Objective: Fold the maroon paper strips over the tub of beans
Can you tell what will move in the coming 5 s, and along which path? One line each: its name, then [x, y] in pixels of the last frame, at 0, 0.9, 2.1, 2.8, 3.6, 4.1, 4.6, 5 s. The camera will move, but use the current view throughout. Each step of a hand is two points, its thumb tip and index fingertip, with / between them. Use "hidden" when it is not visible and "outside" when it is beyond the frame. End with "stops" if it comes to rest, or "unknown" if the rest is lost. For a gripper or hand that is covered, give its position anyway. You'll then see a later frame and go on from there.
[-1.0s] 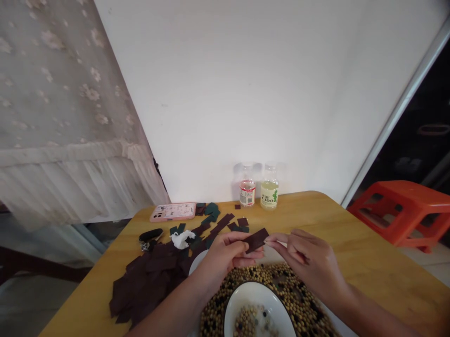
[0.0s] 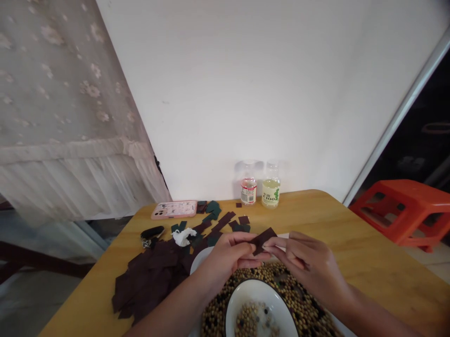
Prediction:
maroon paper strip: [263, 241] [262, 242] [264, 248] [256, 242] [262, 246] [260, 246] [262, 251] [261, 256]
left hand: [257, 245]/[257, 238] [260, 248]/[259, 240] [261, 257]/[266, 247] [255, 237]/[246, 224] [259, 251]/[258, 240] [261, 249]/[261, 242] [260, 253]/[261, 246] [262, 255]/[263, 247]
right hand: [273, 247]/[290, 268] [273, 247]/[285, 268] [277, 240]/[303, 266] [274, 242]/[301, 264] [270, 252]/[293, 269] [274, 246]/[297, 268] [276, 243]/[301, 270] [273, 247]/[297, 271]

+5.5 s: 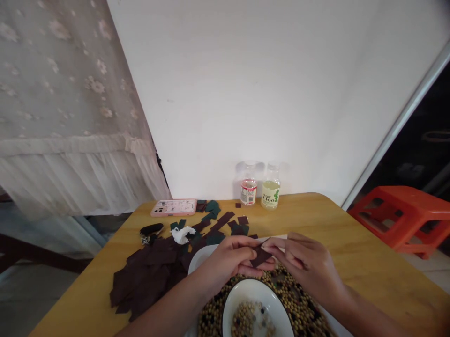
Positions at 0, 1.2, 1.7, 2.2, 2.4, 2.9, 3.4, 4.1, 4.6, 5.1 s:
maroon paper strip: [261, 255] [259, 245] [258, 244] [262, 256] [260, 250] [260, 251] [262, 255] [259, 252] stops
left hand: [260, 253]/[264, 247] [256, 247]/[258, 239] [255, 245]/[261, 239] [261, 258]/[271, 252] [258, 254]/[268, 251] [257, 255]/[267, 252] [259, 259]/[270, 254] [258, 257]/[269, 251] stops
right hand: [273, 245]/[297, 270] [273, 248]/[284, 267] [277, 241]/[302, 269] [276, 243]/[304, 270] [277, 242]/[305, 269] [277, 243]/[307, 271] [276, 244]/[303, 271] stops

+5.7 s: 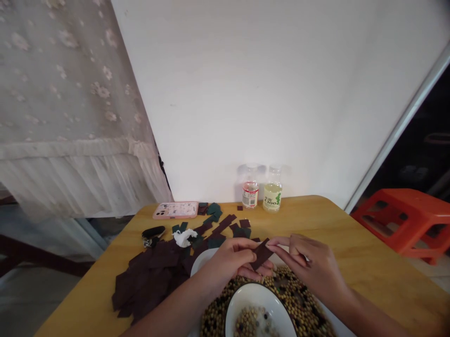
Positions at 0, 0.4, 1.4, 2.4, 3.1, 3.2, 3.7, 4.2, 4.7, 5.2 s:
maroon paper strip: [262, 255] [261, 253] [259, 250] [260, 252] [265, 254] [263, 255] [263, 252] [263, 253] [264, 264] [259, 244]
left hand: [259, 257]/[270, 252] [260, 255]/[268, 251] [259, 252]/[261, 246] [259, 255]/[259, 247] [261, 258]/[262, 249] [263, 258]/[264, 252] [259, 254]/[260, 247] [261, 255]/[260, 247] [264, 263]/[272, 260] [258, 246]/[255, 243]
right hand: [276, 247]/[304, 271] [275, 245]/[300, 264] [275, 246]/[297, 261] [272, 251]/[286, 259] [275, 254]/[296, 275] [277, 250]/[301, 273] [277, 252]/[303, 279] [278, 248]/[305, 276] [276, 250]/[302, 276] [279, 243]/[313, 269]

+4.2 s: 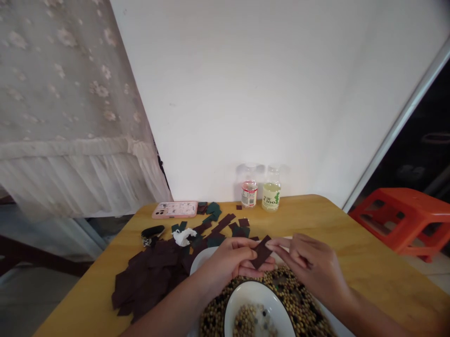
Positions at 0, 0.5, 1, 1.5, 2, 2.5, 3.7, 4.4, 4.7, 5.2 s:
maroon paper strip: [262, 252] [262, 263] [258, 243] [265, 252] [254, 239] [256, 240] [255, 248] [260, 252] [258, 248] [258, 244]
left hand: [259, 254]/[259, 246] [262, 262]/[270, 258] [256, 245]/[254, 242] [269, 260]/[261, 257] [260, 247]/[254, 246] [262, 252]/[260, 248] [263, 256]/[257, 244] [262, 252]/[263, 243] [258, 249]/[260, 242] [258, 246]/[260, 241]
right hand: [276, 247]/[302, 274] [274, 249]/[299, 274] [278, 242]/[310, 267] [278, 242]/[308, 267] [272, 254]/[298, 277] [269, 257]/[294, 271] [273, 250]/[292, 268] [271, 248]/[292, 264] [271, 246]/[291, 262] [275, 246]/[291, 262]

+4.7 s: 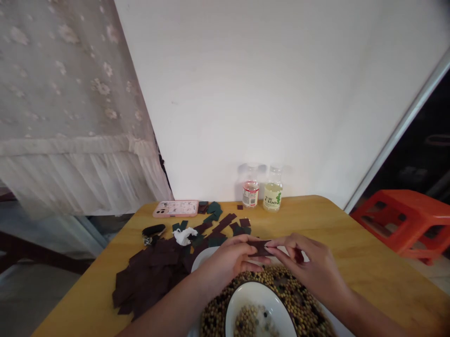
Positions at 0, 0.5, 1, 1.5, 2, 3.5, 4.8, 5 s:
maroon paper strip: [260, 248] [260, 244] [261, 247] [265, 254] [269, 251] [266, 248] [270, 256] [269, 257]
left hand: [261, 250]/[263, 243] [260, 246]/[262, 241] [260, 243]/[258, 240] [265, 253]/[264, 247] [266, 254]/[267, 247] [266, 251]/[265, 244] [269, 258]/[271, 251] [270, 259]/[270, 252]
right hand: [274, 247]/[295, 264] [278, 247]/[294, 264] [278, 247]/[296, 267] [276, 247]/[299, 266] [279, 242]/[299, 261] [279, 250]/[303, 275] [282, 243]/[310, 270] [280, 243]/[308, 268]

